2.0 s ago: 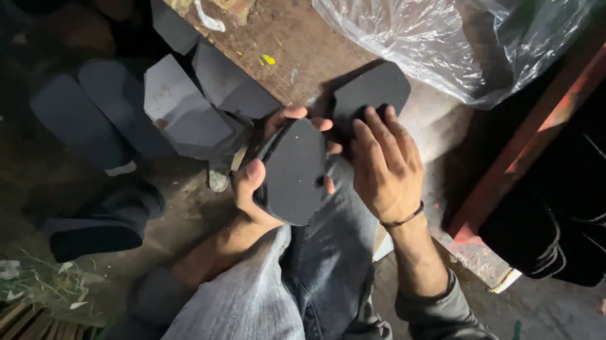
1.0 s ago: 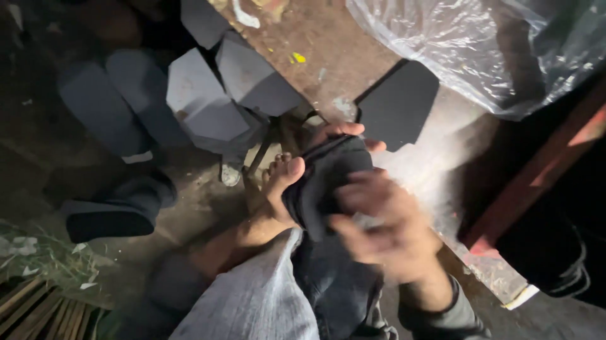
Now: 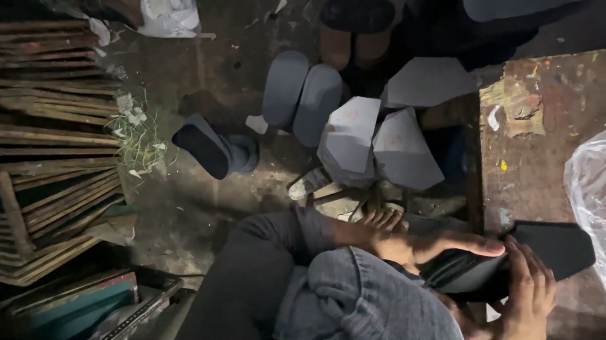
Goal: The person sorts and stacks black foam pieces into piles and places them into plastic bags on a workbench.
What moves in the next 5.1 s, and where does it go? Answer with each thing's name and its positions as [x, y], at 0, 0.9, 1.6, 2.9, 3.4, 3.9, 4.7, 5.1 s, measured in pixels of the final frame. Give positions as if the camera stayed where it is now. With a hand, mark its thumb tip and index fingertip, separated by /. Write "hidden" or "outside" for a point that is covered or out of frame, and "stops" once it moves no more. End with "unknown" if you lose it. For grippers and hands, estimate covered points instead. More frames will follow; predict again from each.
stack of black foam pieces: [469, 274] [449, 251] [483, 236] [488, 257] [494, 255] [434, 254] [480, 238] [462, 250]
small pile of black foam pieces: hidden hidden hidden hidden hidden hidden [555, 291] [575, 284]
clear plastic bag: [587, 194] [587, 194] [587, 194] [568, 210] [566, 219] [564, 228] outside outside
left hand: [394, 251]/[403, 223] [404, 259]/[424, 205] [476, 206]/[506, 204] [496, 266]/[501, 224] [512, 260]/[505, 243] [433, 258]/[448, 234] [456, 169]/[525, 214] [455, 178]/[511, 229]
right hand: [466, 284]/[516, 242] [441, 298]/[562, 252] [504, 262]/[569, 261] outside unknown

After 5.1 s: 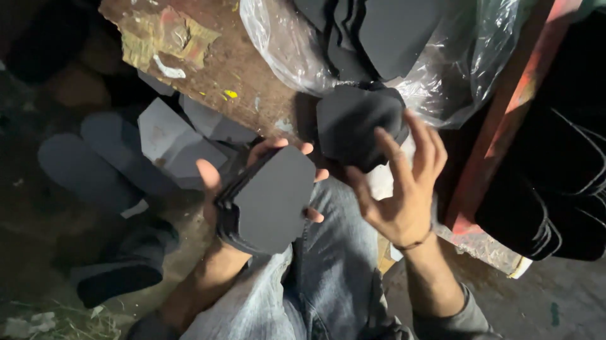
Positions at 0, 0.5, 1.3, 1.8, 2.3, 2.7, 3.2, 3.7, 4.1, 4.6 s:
stack of black foam pieces: [267, 200] [269, 202] [282, 208] [276, 205] [278, 211] [275, 208] [281, 210] [281, 207] [278, 210] [274, 211]
small pile of black foam pieces: [360, 126] [334, 127] stops
black foam piece: hidden hidden hidden hidden [354, 128] [436, 141] [289, 199] [303, 199] hidden hidden
left hand: [194, 158]/[279, 139] [203, 160]/[288, 143] [219, 157]/[301, 148] [211, 152]/[297, 139] [205, 156]/[294, 147] [210, 154]/[295, 144] [208, 156]/[297, 146] [210, 156]/[295, 148] [212, 156]/[297, 150] [204, 158]/[293, 147]
right hand: [353, 168]/[372, 131] [440, 185]/[449, 167] [282, 273]/[295, 166] [403, 159]/[400, 149] [346, 175]/[358, 147] [455, 168]/[463, 157] [296, 257]/[293, 240] [291, 267]/[325, 161] [359, 168]/[380, 122] [336, 238]/[349, 189]

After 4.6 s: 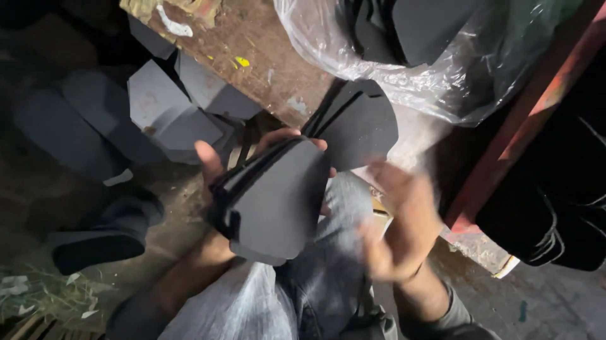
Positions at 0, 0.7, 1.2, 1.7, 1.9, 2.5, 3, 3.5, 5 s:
stack of black foam pieces: [273, 200] [271, 197] [270, 196] [273, 189] [274, 195] [275, 195] [276, 197] [286, 170] [357, 118]
black foam piece: hidden hidden [366, 135] [289, 180] [286, 187] [288, 187] [285, 192] hidden hidden
black foam piece: hidden hidden hidden [337, 122] [337, 122] [401, 155] [427, 117] [301, 161] hidden
left hand: [197, 139]/[297, 132] [195, 143]/[289, 131] [185, 140]/[281, 128] [195, 142]/[286, 128] [188, 147]/[280, 131] [189, 145]/[281, 131] [201, 150]/[288, 135] [229, 188]/[316, 148] [332, 140]/[343, 58]
right hand: [340, 233]/[357, 181] [336, 226]/[338, 202] [362, 181]/[366, 134] [313, 246]/[330, 211] [353, 179]/[387, 150] [388, 202]/[392, 218] [429, 159]/[436, 141] [318, 239]/[339, 202] [363, 161]/[413, 69]

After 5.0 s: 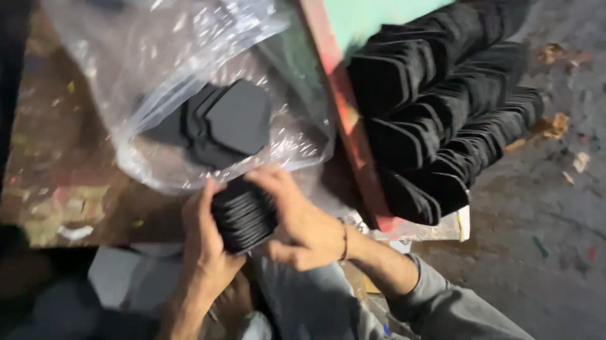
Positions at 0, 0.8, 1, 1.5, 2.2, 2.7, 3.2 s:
stack of black foam pieces: [243, 215] outside outside outside outside stops
clear plastic bag: [194, 85] [194, 85] [194, 85] [194, 85] [255, 33] [261, 30] [266, 28]
left hand: [248, 233]/[208, 184] [255, 236]/[225, 195] [248, 231]/[216, 197] [252, 208]/[220, 183] [247, 220]/[208, 181] [251, 210]/[204, 173] [249, 208]/[201, 172]
right hand: [267, 243]/[251, 172] outside outside outside [240, 42]/[226, 27] unknown

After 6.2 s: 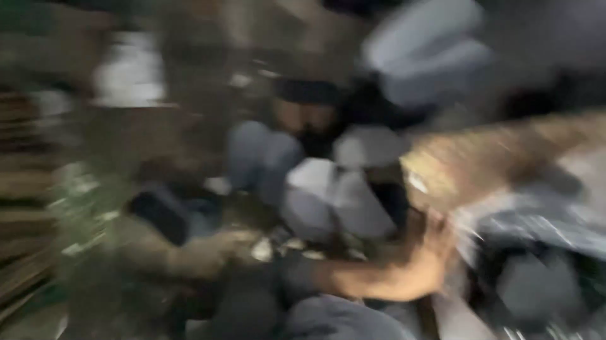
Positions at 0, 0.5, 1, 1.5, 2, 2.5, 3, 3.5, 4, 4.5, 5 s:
clear plastic bag: [530, 222] [520, 177] [541, 163] [533, 166] [532, 169] [531, 167] [546, 135] [552, 136] [553, 135] [539, 164] [562, 163]
loose heap of black foam pieces: [535, 283] [535, 283] [535, 283] [535, 283] [535, 283] [482, 225] [479, 216] [479, 216] [479, 216] [479, 216] [471, 221]
left hand: [439, 280]/[449, 235] [392, 272]/[396, 216] [398, 274]/[401, 214] [396, 278]/[399, 217] [396, 270]/[398, 217] [395, 258]/[399, 212] [397, 258]/[399, 212] [405, 263]/[402, 208] [409, 259]/[406, 206] [398, 237]/[410, 208] [403, 254]/[407, 211]
right hand: [484, 295]/[492, 286] [564, 175]/[577, 163] [512, 98]/[530, 73] [516, 90]/[529, 61] [506, 163]/[501, 148] [521, 141]/[524, 129] [510, 103]/[534, 58] [528, 168]/[523, 148] [508, 121]/[505, 98] [534, 131]/[537, 113] [523, 163]/[513, 150]

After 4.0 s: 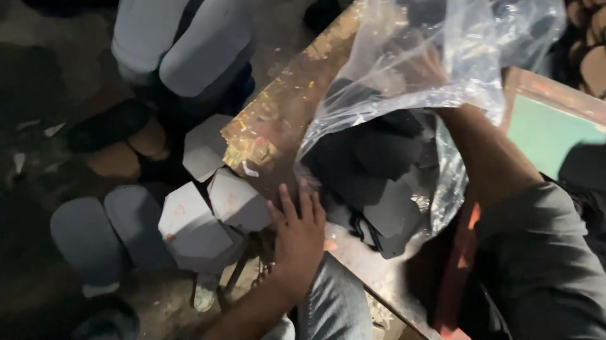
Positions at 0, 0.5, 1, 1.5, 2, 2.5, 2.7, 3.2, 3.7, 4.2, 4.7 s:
clear plastic bag: [417, 94] [418, 122] [422, 117] [419, 108] [418, 175] stops
loose heap of black foam pieces: [374, 179] [374, 179] [375, 188] [379, 186] [369, 184] [379, 181] [383, 178] [396, 178] stops
left hand: [332, 242]/[314, 193] [314, 225]/[317, 194] [327, 239]/[317, 198] [327, 238]/[318, 197] [336, 251]/[320, 196] [336, 250]/[318, 199] [339, 244]/[323, 195] [348, 235]/[348, 225] [348, 243]/[343, 234] [354, 235]/[351, 227] [364, 241]/[363, 232]
right hand: [380, 92]/[371, 72] [404, 95]/[402, 79] [393, 125]/[385, 116] [393, 123]/[386, 111] [388, 202]/[369, 178] [414, 213]/[388, 183] [421, 268]/[399, 232] [382, 287]/[383, 268] [470, 308]/[505, 307] [471, 306]/[512, 297] [398, 253]/[417, 230]

